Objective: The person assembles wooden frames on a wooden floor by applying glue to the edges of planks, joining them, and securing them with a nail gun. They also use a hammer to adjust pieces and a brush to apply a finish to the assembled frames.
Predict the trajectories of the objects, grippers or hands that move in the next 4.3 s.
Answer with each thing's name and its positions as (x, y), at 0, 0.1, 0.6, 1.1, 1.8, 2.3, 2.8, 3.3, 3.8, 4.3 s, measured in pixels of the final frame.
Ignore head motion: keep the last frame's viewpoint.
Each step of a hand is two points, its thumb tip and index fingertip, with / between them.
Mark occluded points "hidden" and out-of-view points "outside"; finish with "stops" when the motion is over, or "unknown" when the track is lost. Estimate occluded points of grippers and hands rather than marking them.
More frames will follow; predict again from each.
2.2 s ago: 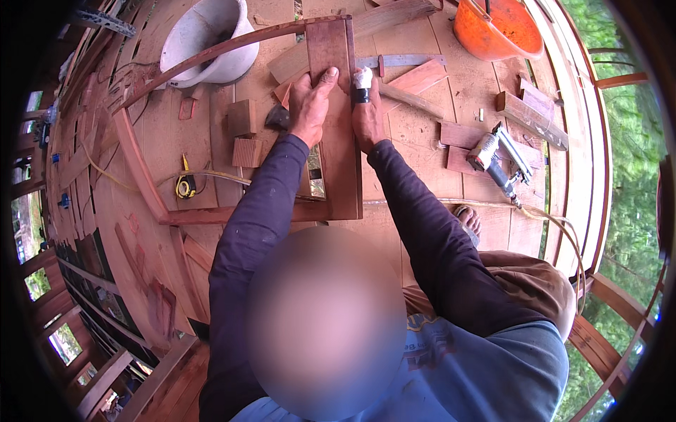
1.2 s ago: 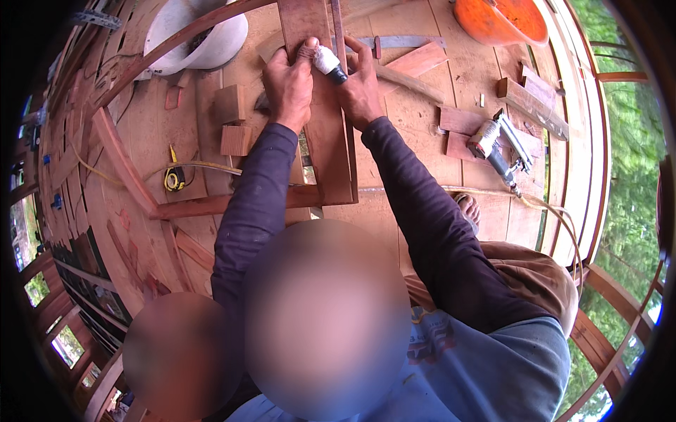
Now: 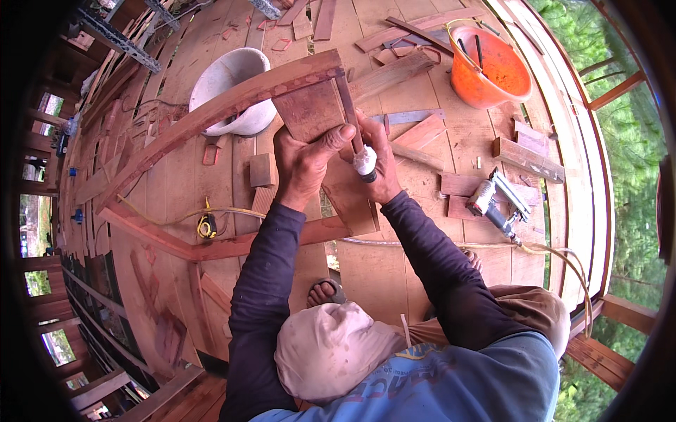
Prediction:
wooden frame with wide end board: (322, 142) (325, 142) (325, 140) (322, 136) (334, 142) (332, 144) (329, 142) (336, 138) (338, 138) (343, 139)
left hand: (350, 128)/(345, 113) (352, 127)/(347, 112) (344, 113)/(335, 98) (325, 102)/(317, 89) (369, 227)/(366, 210) (372, 225)/(370, 210) (371, 215)/(366, 203) (372, 209)/(364, 194) (363, 215)/(359, 204) (371, 207)/(365, 201)
right hand: (344, 156)/(357, 113) (346, 156)/(358, 113) (356, 141)/(353, 103) (340, 143)/(349, 107) (344, 134)/(354, 109) (343, 136)/(353, 110) (340, 147)/(350, 113) (348, 154)/(355, 116) stops

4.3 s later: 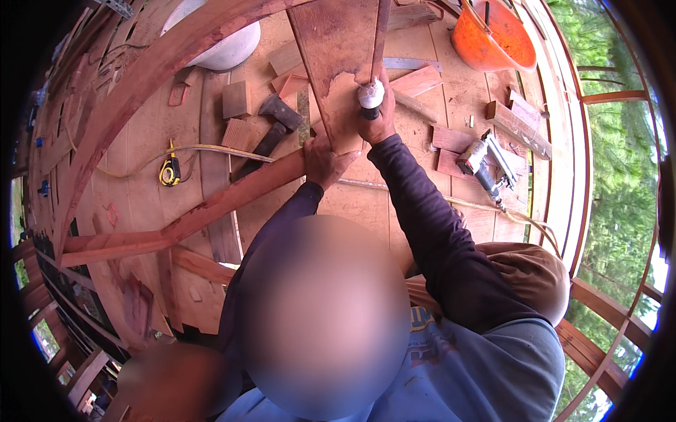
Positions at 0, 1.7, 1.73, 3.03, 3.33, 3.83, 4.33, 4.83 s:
wooden frame with wide end board: (338, 72) (90, 215) (94, 219) (81, 216) (76, 203) (91, 209) (96, 194) (96, 196)
black-handled hatchet: (272, 134) (272, 134) (272, 134) (272, 134) (278, 130) (266, 144) (275, 119) (116, 277)
left hand: (357, 152)/(350, 144) (54, 248)/(40, 184) (60, 249)/(47, 187) (117, 184)/(76, 152) (105, 176)/(57, 209) (113, 199)/(70, 206) (122, 174)/(80, 171) (128, 180)/(82, 176)
right hand: (357, 85)/(363, 52) (171, 199)/(170, 141) (171, 205)/(171, 148) (303, 127)/(310, 126) (296, 110)/(325, 111) (293, 116)/(299, 115) (323, 76)/(331, 72) (148, 240)/(138, 207)

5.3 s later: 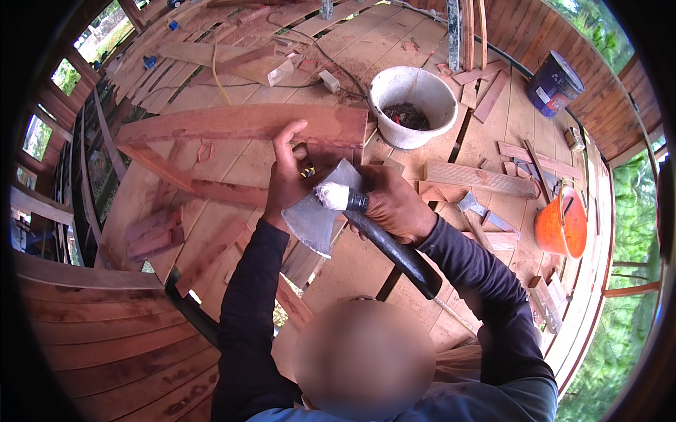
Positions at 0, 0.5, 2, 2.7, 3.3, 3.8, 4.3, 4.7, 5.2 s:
wooden frame with wide end board: (296, 146) (296, 146) (299, 148) (297, 148) (300, 146) (317, 155) (323, 148) (324, 151) (329, 152)
black-handled hatchet: (357, 222) (346, 226) (343, 245) (332, 229) (338, 230) (385, 265) (358, 256) (347, 245) (352, 241)
left hand: (338, 168)/(300, 122) (336, 167)/(301, 124) (332, 168)/(301, 126) (328, 177)/(301, 129) (329, 173)/(302, 128) (331, 171)/(284, 138) (352, 171)/(348, 159) stops
right hand: (335, 197)/(336, 189) (328, 202)/(329, 197) (319, 220)/(316, 202) (317, 212)/(315, 192) (311, 207)/(311, 186) (360, 259)/(369, 256) (340, 256)/(349, 249) (329, 245)/(339, 242) (336, 242)/(347, 238)

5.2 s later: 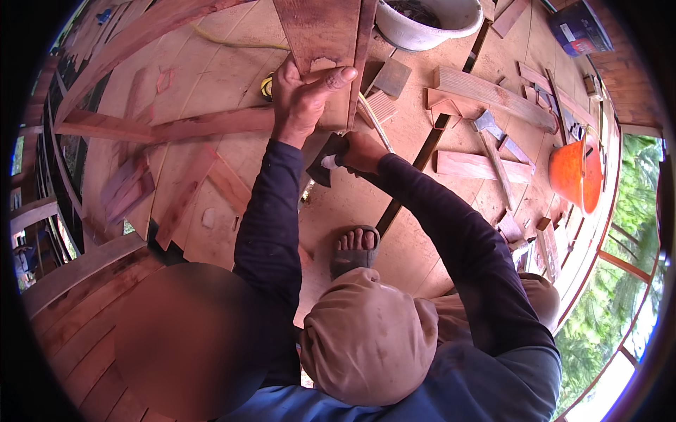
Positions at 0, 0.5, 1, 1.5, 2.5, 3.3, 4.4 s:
wooden frame with wide end board: (312, 47) (311, 45) (314, 44) (314, 49) (321, 68) (316, 111) (307, 124)
black-handled hatchet: (349, 166) (354, 168) (352, 158) (366, 203) stops
left hand: (349, 74)/(339, 52) (349, 72)/(336, 47) (350, 72)/(338, 45) (352, 80)/(344, 62) (347, 37)/(343, 27) (252, 159)/(215, 150) (265, 202)/(261, 181)
right hand: (327, 163)/(340, 156) (328, 166)/(344, 160) (327, 156)/(343, 152) (340, 196)/(355, 178) (378, 68)/(389, 45) (359, 106)/(358, 95) (354, 65)/(347, 69)

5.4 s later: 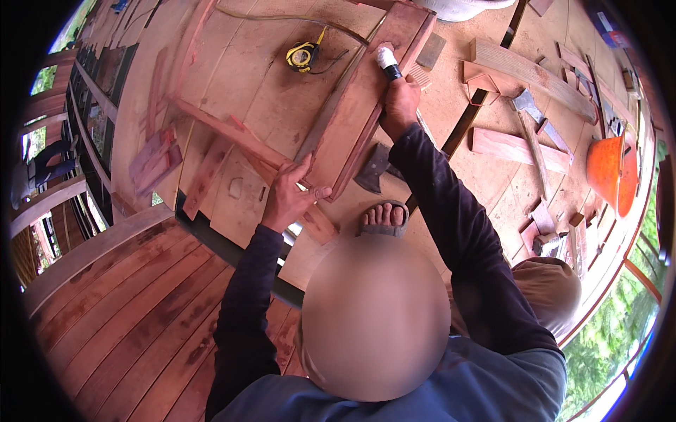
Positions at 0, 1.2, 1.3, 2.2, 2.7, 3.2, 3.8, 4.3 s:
wooden frame with wide end board: (349, 105) (340, 101) (339, 95) (327, 36) (330, 55) (337, 55) (337, 61) (333, 56)
left hand: (329, 191)/(306, 155) (328, 190)/(311, 162) (331, 184)/(315, 157) (370, 119)/(352, 106) (377, 119)/(351, 107) (382, 117)/(357, 89) (387, 118)/(359, 95) (369, 116)/(349, 104)
right hand: (388, 72)/(391, 77) (359, 46)/(370, 44) (355, 38)/(370, 35) (356, 89)/(380, 30) (367, 96)/(376, 17) (354, 88)/(376, 13) (363, 93)/(380, 23) (366, 101)/(375, 25)

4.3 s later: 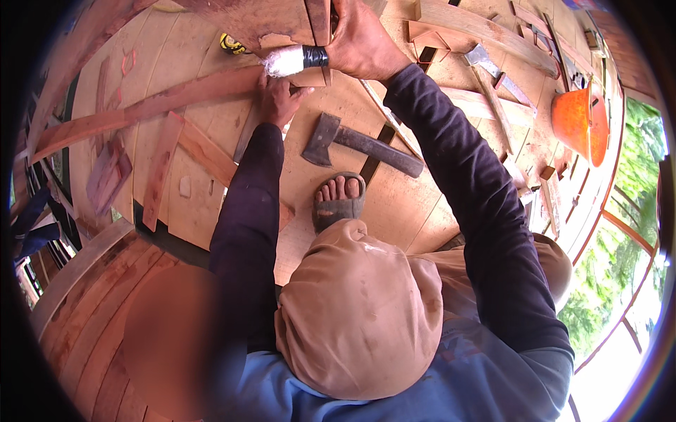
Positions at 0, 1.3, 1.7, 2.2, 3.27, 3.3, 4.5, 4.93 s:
wooden frame with wide end board: (264, 30) (197, 26) (194, 21) (223, 41) (164, 39) (167, 37) (132, 36) (133, 32)
left hand: (312, 89)/(290, 80) (147, 12)/(177, 30) outside/(190, 12) (135, 24)/(141, 29) outside outside outside outside
right hand: (292, 60)/outside (294, 85)/(303, 23) (291, 77)/(306, 22) (352, 69)/(348, 27) (508, 208)/(522, 199) (509, 209)/(522, 200) unknown

